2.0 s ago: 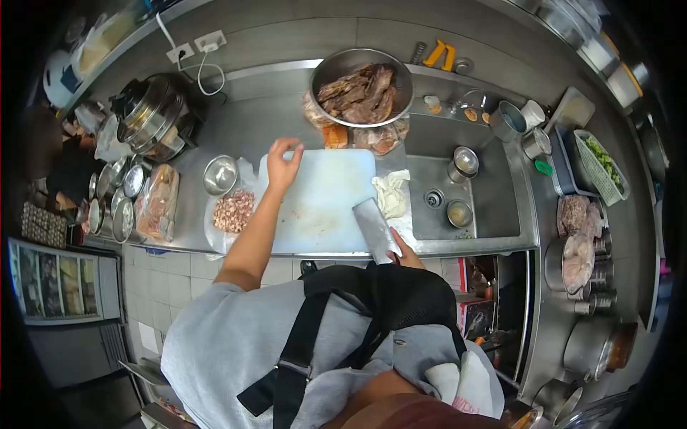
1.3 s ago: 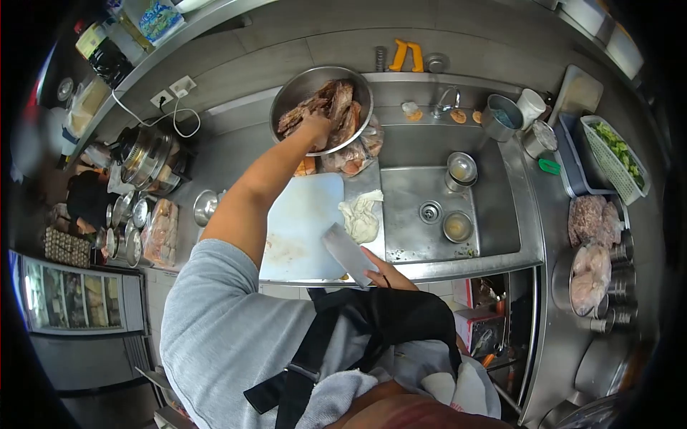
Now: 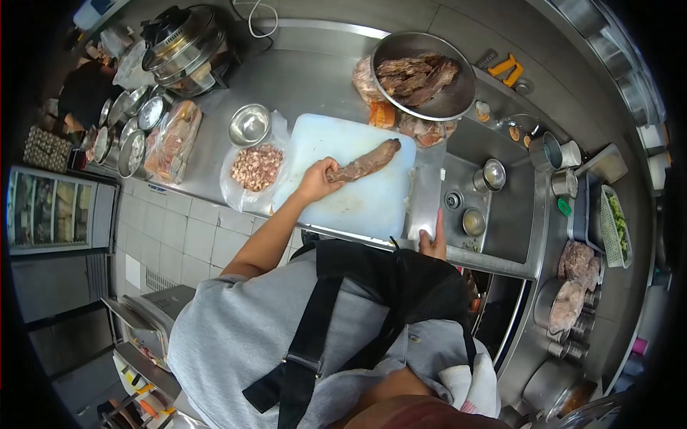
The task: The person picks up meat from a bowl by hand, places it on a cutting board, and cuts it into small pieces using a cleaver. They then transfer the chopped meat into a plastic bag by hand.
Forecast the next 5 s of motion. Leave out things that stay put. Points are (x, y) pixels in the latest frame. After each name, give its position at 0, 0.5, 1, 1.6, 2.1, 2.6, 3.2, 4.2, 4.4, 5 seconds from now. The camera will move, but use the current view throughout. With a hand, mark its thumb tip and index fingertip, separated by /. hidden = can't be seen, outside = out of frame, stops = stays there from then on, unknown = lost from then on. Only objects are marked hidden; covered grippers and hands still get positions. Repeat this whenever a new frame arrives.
steel cleaver: (425, 202) (371, 159) (368, 174) (384, 189) (393, 191) (396, 205) (367, 183) (375, 198) (370, 181) (376, 194)
piece of cured meat: (363, 164) (356, 170) (326, 165) (346, 201) (353, 179) (355, 187) (350, 187) (350, 188) (350, 193) (350, 196)
left hand: (341, 183)/(334, 169) (342, 182)/(337, 167) (325, 169)/(316, 154) (331, 206)/(346, 190) (329, 216)/(329, 192) (345, 191)/(342, 177) (348, 190)/(343, 185) (348, 190)/(344, 180) (345, 198)/(353, 182) (339, 200)/(342, 184)
right hand: (420, 234)/(436, 213) (377, 195)/(386, 169) (387, 203)/(385, 174) (401, 213)/(400, 185) (412, 212)/(408, 185) (417, 224)/(412, 198) (394, 211)/(385, 183) (402, 222)/(391, 196) (393, 205)/(387, 179) (399, 228)/(396, 199)

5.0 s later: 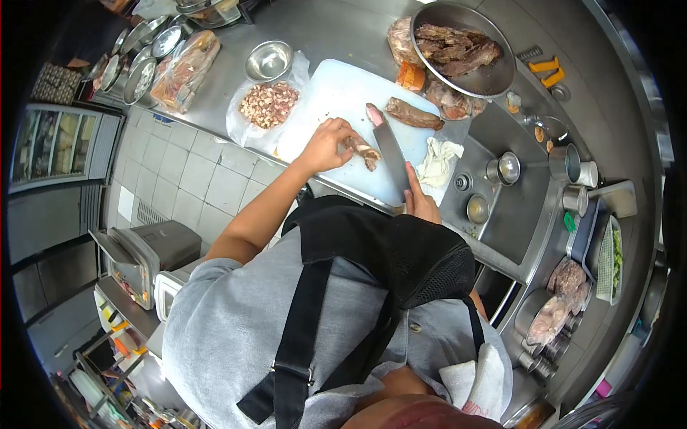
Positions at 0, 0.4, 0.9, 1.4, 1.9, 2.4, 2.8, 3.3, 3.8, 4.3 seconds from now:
steel cleaver: (391, 153) (392, 162) (380, 176) (376, 179) (382, 170) (380, 169) (374, 168) (366, 176) (391, 197) (337, 173)
piece of cured meat: (363, 150) (357, 144) (359, 132) stops
left hand: (350, 152)/(357, 136) (368, 175)/(371, 169) (350, 178)/(353, 171) (355, 175)/(360, 172) (357, 171)/(362, 166) (356, 167)/(353, 157) (354, 169)/(351, 165) (342, 171)/(339, 168) (356, 164)/(362, 151) (336, 143)/(345, 126)
right hand: (407, 194)/(411, 163) (406, 198)/(411, 169) (402, 212)/(401, 184) (397, 218)/(395, 187) (398, 207)/(401, 180) (396, 209)/(399, 182) (393, 208)/(392, 180) (389, 212)/(386, 184) (384, 226)/(402, 207) (333, 194)/(350, 168)

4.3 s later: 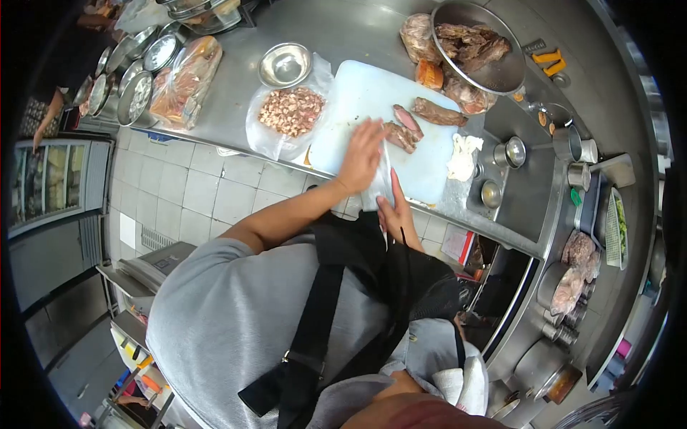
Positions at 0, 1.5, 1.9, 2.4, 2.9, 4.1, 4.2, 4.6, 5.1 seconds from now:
steel cleaver: (379, 178) (432, 169) (422, 163) (398, 148) (405, 149) (399, 154) (404, 157) (403, 154) (396, 150)
piece of cured meat: (398, 136) (395, 157) (397, 160) (397, 159) (395, 161) stops
left hand: (379, 149)/(386, 131) (383, 158)/(399, 149) (396, 159)/(397, 156) (396, 159)/(397, 155) (393, 157)/(394, 154) (390, 156)/(389, 153) stops
right hand: (379, 200)/(391, 172) (448, 202)/(448, 175) (447, 199)/(443, 168) (432, 195)/(417, 160) (437, 187)/(424, 155) (430, 192)/(418, 162) (434, 192)/(423, 162) (434, 188)/(424, 159) (430, 183)/(415, 152)

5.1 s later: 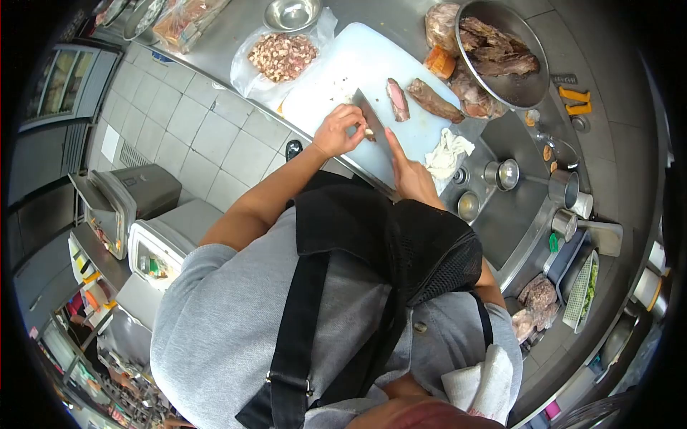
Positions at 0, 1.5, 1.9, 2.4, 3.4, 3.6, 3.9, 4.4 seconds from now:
steel cleaver: (371, 121) (379, 135) (375, 133) (367, 122) (380, 120) (416, 134) (418, 152) (412, 151)
piece of cured meat: (366, 130) (363, 130) (363, 128) (360, 126) (364, 126) (375, 130) (375, 130) (380, 127)
left hand: (363, 127)/(362, 124) (359, 125)/(359, 122) (357, 126)/(358, 122) (357, 125)/(358, 121) (355, 132)/(361, 122) (362, 136)/(384, 118) (362, 135)/(389, 118) (376, 138)/(397, 116)
right hand: (398, 167)/(391, 129) (400, 180)/(401, 145) (401, 192)/(396, 143) (390, 165)/(388, 130) (394, 161)/(401, 130) (417, 172)/(432, 147) (417, 191)/(434, 166) (411, 186)/(431, 162)

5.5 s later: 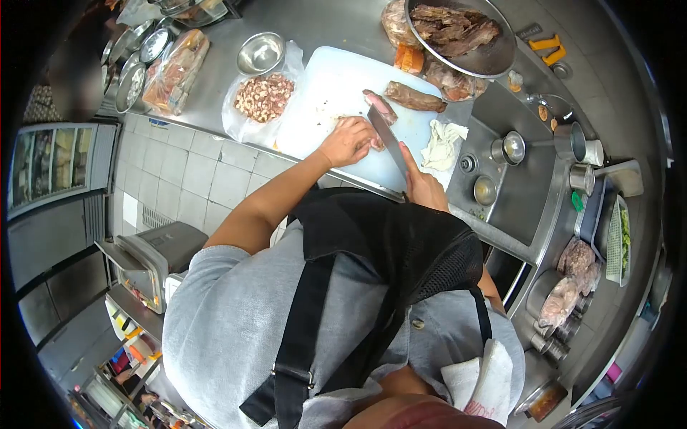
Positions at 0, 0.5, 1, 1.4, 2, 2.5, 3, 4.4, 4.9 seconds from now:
steel cleaver: (388, 137) (377, 129) (384, 132) (379, 132) (383, 127) (375, 132) (369, 127) (366, 125) (367, 133)
piece of cured meat: (372, 139) (369, 140) (369, 139) (370, 140) (365, 134) (366, 137) (364, 138) (360, 138) (356, 140)
left hand: (367, 146)/(374, 137) (367, 145)/(373, 137) (366, 144)/(371, 138) (367, 144)/(371, 138) (360, 139)/(362, 128) (362, 140)/(365, 131) (363, 141)/(364, 132) (356, 138)/(356, 132) (355, 136)/(355, 131)
right hand: (412, 177)/(405, 144) (396, 164)/(394, 133) (407, 169)/(401, 137) (403, 170)/(397, 137) (408, 166)/(401, 132) (397, 172)/(394, 138) (390, 167)/(388, 135) (395, 162)/(384, 128) (398, 179)/(388, 139)

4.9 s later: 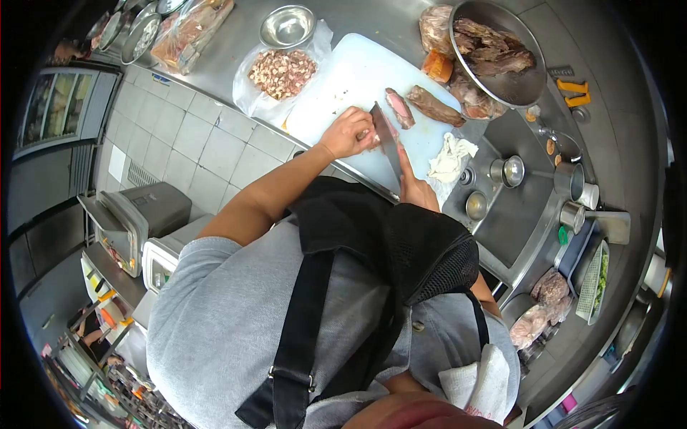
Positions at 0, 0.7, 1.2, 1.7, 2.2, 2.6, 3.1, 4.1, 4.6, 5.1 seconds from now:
steel cleaver: (384, 134) (382, 125) (381, 137) (380, 139) (377, 134) (371, 126) (379, 128) (376, 141) (376, 142) (367, 134)
left hand: (370, 134)/(371, 128) (357, 131)/(362, 125) (360, 140)/(367, 132) (358, 138)/(366, 132) (357, 139)/(366, 133) (358, 140)/(365, 134) (351, 139)/(357, 133) (355, 140)/(362, 136) (360, 142)/(362, 137) (360, 143)/(360, 139)
right hand: (405, 186)/(405, 145) (402, 171)/(403, 136) (404, 189)/(401, 147) (400, 182)/(398, 148) (396, 180)/(396, 144) (386, 166)/(388, 136) (396, 172)/(399, 139) (394, 179)/(393, 147) (400, 183)/(397, 150) (388, 172)/(386, 142)

